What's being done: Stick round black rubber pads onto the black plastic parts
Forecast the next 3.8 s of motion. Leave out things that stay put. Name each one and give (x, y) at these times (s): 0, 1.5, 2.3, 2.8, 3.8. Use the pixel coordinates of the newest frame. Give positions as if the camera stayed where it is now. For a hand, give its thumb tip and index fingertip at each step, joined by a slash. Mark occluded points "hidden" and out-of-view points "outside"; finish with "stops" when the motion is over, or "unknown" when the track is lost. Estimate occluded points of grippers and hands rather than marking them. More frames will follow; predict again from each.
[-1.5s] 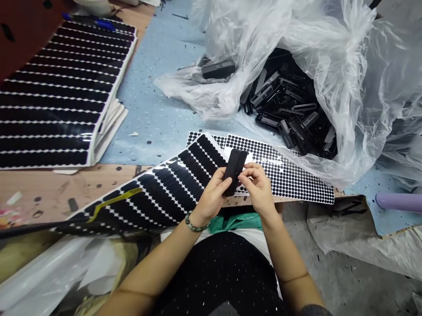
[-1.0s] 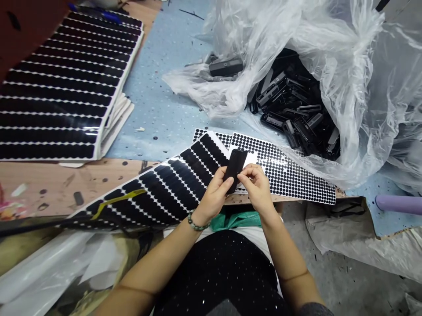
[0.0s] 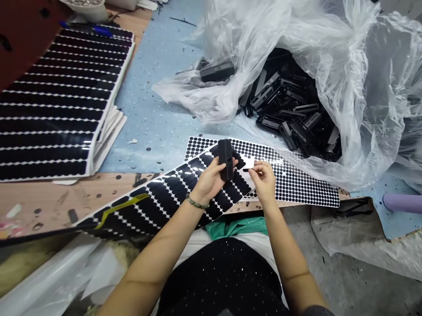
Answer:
black plastic part: (226, 160) (222, 189) hidden hidden hidden
clear plastic bag of black parts: (280, 77) (280, 77) (280, 77) (280, 77) (294, 87)
green woven sack: (236, 227) (236, 227) (247, 228) (244, 240) hidden
left hand: (228, 162)/(227, 157) (237, 196)/(218, 182) (239, 240)/(246, 223) (226, 258)/(236, 252) (242, 87)/(236, 70)
right hand: (247, 168)/(249, 172) (243, 187)/(260, 164) (262, 237)/(258, 238) (261, 267)/(256, 265) (291, 171)/(284, 165)

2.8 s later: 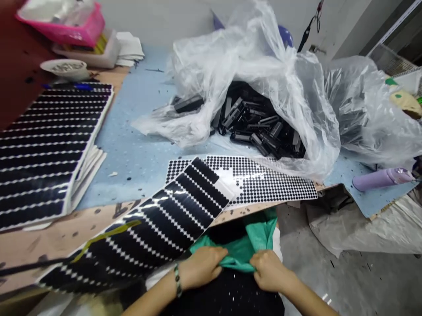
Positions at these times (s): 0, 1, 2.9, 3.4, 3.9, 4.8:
clear plastic bag of black parts: (251, 97) (256, 106) (210, 115) (219, 122) (193, 104) (199, 104)
green woven sack: (234, 248) hidden hidden hidden (237, 233) (237, 233)
sheet of round black pads: (244, 180) (244, 180) (244, 180) (244, 180) (244, 180) (242, 188)
left hand: (217, 269)/(227, 262) (209, 110)/(203, 99) (206, 79)/(209, 83) (199, 92)/(194, 85) (113, 92)/(110, 81) (229, 188)/(228, 167)
right hand: (256, 273)/(251, 273) (264, 171)/(258, 168) (217, 121)/(215, 117) (264, 103)/(266, 98) (279, 112)/(284, 101) (269, 166)/(277, 152)

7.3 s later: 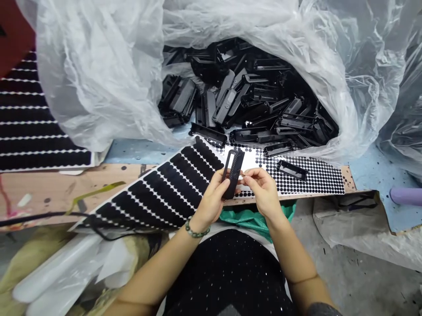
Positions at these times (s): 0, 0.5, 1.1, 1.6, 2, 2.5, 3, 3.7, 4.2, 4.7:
black plastic part: (231, 172) (223, 171) (219, 153) (233, 157) (245, 164) (262, 184) (281, 237) hidden hidden hidden
black plastic part: (291, 170) (291, 170) (291, 170) (291, 170) (291, 170) (291, 170) (291, 170) (288, 173) (242, 174) (243, 176)
green woven sack: (254, 215) (254, 215) (254, 215) (254, 215) (254, 215) (254, 215) (256, 217) (250, 227) stops
sheet of black adhesive strips: (162, 195) (162, 195) (171, 192) stops
left hand: (231, 177)/(233, 171) (227, 181)/(230, 171) (224, 160)/(226, 155) (233, 162)/(236, 158) (238, 171)/(243, 166) (245, 182)/(245, 176) (260, 225)/(265, 215) (277, 197)/(286, 186) (248, 185)/(242, 175) (240, 178)/(240, 170)
right hand: (244, 176)/(246, 178) (235, 177)/(237, 180) (245, 171)/(246, 171) (250, 163)/(252, 167) (252, 162)/(253, 168) (254, 169)/(257, 152) (266, 241)/(259, 226) (289, 177)/(280, 175) (263, 182)/(259, 182) (250, 178)/(251, 180)

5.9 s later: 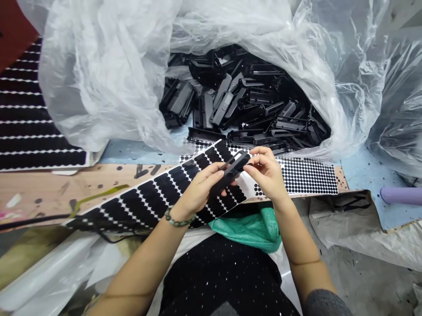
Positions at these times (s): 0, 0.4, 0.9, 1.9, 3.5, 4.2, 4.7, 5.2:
black plastic part: (206, 136) (206, 136) (206, 136) (206, 136) (188, 129) (233, 163) (221, 153) (232, 168)
left hand: (229, 170)/(232, 167) (234, 176)/(237, 170) (237, 185)/(236, 177) (240, 179)/(234, 179) (191, 131)/(187, 134) (233, 166)/(232, 163) (219, 154)/(218, 151) (233, 166)/(235, 163)
right hand: (241, 164)/(246, 168) (243, 166)/(246, 169) (235, 170)/(241, 158) (247, 177)/(253, 175) (255, 170)/(255, 171) (236, 167)/(237, 170) (230, 166)/(231, 168) (242, 157)/(246, 164)

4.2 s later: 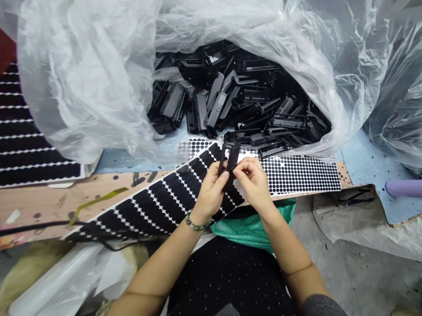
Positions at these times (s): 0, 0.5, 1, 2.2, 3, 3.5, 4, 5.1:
black plastic part: (229, 167) (218, 156) (228, 172) (256, 206) hidden hidden hidden hidden
black plastic part: hidden hidden hidden hidden (237, 154) (234, 161) (206, 149) (212, 173)
left hand: (229, 170)/(229, 166) (215, 157)/(215, 154) (229, 170)/(232, 167) (246, 156)/(251, 150) (234, 153)/(234, 152) (233, 166)/(233, 162) (205, 150)/(203, 148) (229, 175)/(214, 164)
right hand: (233, 170)/(234, 173) (228, 169)/(229, 170) (238, 160)/(243, 166) (260, 186)/(255, 181) (254, 164)/(256, 163) (239, 165)/(239, 169) (226, 164)/(224, 167) (234, 166)/(239, 168)

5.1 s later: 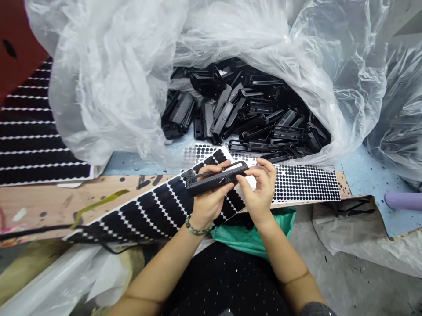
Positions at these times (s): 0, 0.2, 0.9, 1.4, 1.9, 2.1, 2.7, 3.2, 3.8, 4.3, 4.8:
black plastic part: hidden hidden (253, 136) (243, 122) (249, 160) (247, 159) (199, 146) (197, 150) (212, 169) (214, 175) (250, 225)
sheet of black adhesive strips: (165, 206) (165, 206) (165, 206) (165, 206) (165, 206) (165, 206) (157, 209) stops
left hand: (234, 182)/(219, 171) (236, 184)/(221, 172) (255, 154)/(259, 147) (251, 148)/(241, 133) (254, 175)/(248, 159) (252, 175)/(247, 158) (202, 154)/(200, 150) (206, 154)/(201, 148) (234, 174)/(218, 160) (237, 178)/(218, 166) (265, 168)/(273, 163)
right hand: (238, 174)/(242, 175) (240, 177)/(256, 159) (270, 180)/(265, 179) (261, 173)/(260, 173) (256, 165)/(256, 167) (252, 164)/(251, 166) (219, 165)/(220, 163) (219, 163)/(219, 166) (237, 164)/(241, 172) (238, 169)/(251, 162) (265, 191)/(260, 185)

